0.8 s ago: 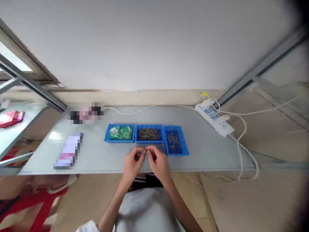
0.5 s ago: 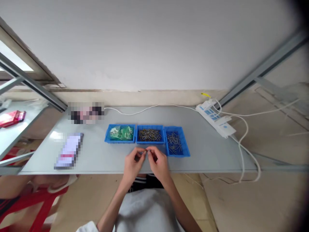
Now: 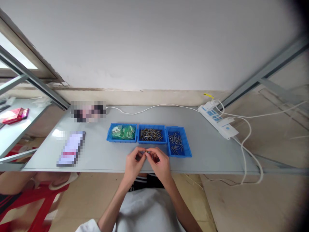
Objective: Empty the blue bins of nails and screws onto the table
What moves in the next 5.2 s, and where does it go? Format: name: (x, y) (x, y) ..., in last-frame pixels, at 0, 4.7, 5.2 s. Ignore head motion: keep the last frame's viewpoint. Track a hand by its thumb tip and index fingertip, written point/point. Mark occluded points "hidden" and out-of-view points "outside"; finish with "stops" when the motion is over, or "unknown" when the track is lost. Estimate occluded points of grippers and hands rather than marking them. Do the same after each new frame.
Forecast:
right hand: (148, 153)/(146, 152) (171, 180)/(162, 179) (175, 177)/(168, 174)

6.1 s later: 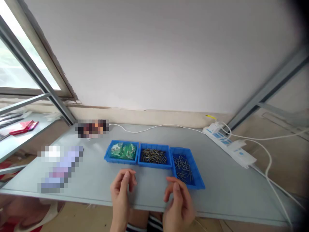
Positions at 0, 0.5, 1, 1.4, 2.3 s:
left hand: (129, 172)/(133, 177) (127, 171)/(130, 185) (131, 174)/(133, 185) (139, 169)/(139, 186) (135, 167)/(132, 183)
right hand: (175, 183)/(167, 181) (149, 177)/(142, 177) (164, 179)/(156, 180) (154, 176)/(147, 177) (153, 173)/(147, 173)

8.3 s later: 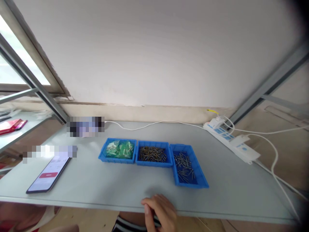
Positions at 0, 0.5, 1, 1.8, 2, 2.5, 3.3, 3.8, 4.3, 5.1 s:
blue bin for silver nails: (188, 166) (188, 166) (188, 166) (188, 166) (188, 166) (175, 176) (150, 197) (142, 192) (142, 182) (145, 181)
bunch of silver nails: (184, 168) (184, 168) (184, 168) (184, 168) (184, 168) (172, 175) (147, 190) hidden hidden hidden
right hand: (150, 204)/(142, 207) (150, 205)/(143, 209) (149, 204)/(144, 209) (184, 188)/(195, 177) (181, 184)/(187, 178) unknown

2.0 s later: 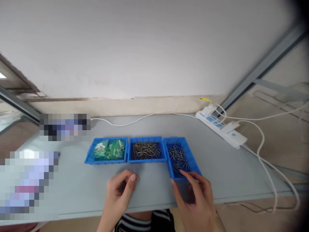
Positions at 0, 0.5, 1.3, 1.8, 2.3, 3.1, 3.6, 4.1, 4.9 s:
blue bin for silver nails: (182, 159) (169, 171) (144, 197) (136, 192) (136, 181) (139, 180) (137, 181) (137, 182) (147, 174)
bunch of silver nails: (179, 159) (166, 169) (142, 189) hidden hidden hidden hidden hidden hidden
left hand: (134, 174)/(136, 185) (133, 174)/(136, 184) (131, 223)/(126, 178) (127, 207)/(122, 170) (125, 189)/(118, 165) (118, 184)/(115, 169) (107, 189)/(111, 168) (129, 203)/(107, 175) (134, 195)/(117, 174)

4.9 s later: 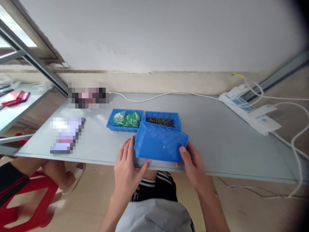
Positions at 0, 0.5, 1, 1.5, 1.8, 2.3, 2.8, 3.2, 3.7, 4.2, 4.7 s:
blue bin for silver nails: (161, 142) (223, 140) (213, 136) (209, 132) (211, 131) (204, 127) stops
left hand: (148, 157)/(134, 138) (149, 157)/(132, 138) (150, 157)/(140, 138) (136, 149)/(130, 135) (120, 143)/(120, 138) (117, 145)/(121, 143) (117, 142)/(122, 142) (117, 131)/(121, 130) (118, 131)/(122, 131) (121, 132)/(125, 131) (122, 134)/(127, 132)
right hand: (180, 145)/(173, 147) (231, 161)/(237, 150) (209, 152)/(220, 143) (207, 151)/(210, 147) (227, 152)/(224, 147) (223, 142)/(218, 140) (221, 141)/(217, 139) (220, 142)/(216, 138) unknown

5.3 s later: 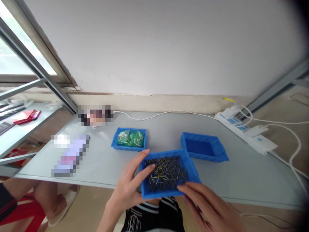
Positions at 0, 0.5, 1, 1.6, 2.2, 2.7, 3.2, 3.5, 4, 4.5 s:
blue bin for dark screws: (168, 174) (169, 208) (163, 207) (158, 195) (159, 168) (161, 159) (161, 159) (162, 162) (163, 162) (165, 161)
bunch of dark brass screws: (166, 174) (167, 209) (161, 200) (153, 181) hidden hidden hidden hidden hidden hidden
left hand: (159, 197)/(153, 166) outside/(146, 200) outside/(143, 188) (150, 212)/(144, 172) (148, 175)/(144, 159) (149, 162)/(144, 159) (141, 158)/(142, 154) (138, 157)/(142, 154) (157, 187)/(143, 164) (157, 182)/(142, 161)
right hand: (188, 195)/(178, 188) (192, 218)/(186, 195) (183, 208)/(179, 196) (173, 198)/(173, 182) (172, 182)/(173, 159) (177, 166)/(176, 158) (177, 163)/(178, 163) (178, 163)/(177, 165) (178, 161)/(176, 162) (182, 161)/(178, 164)

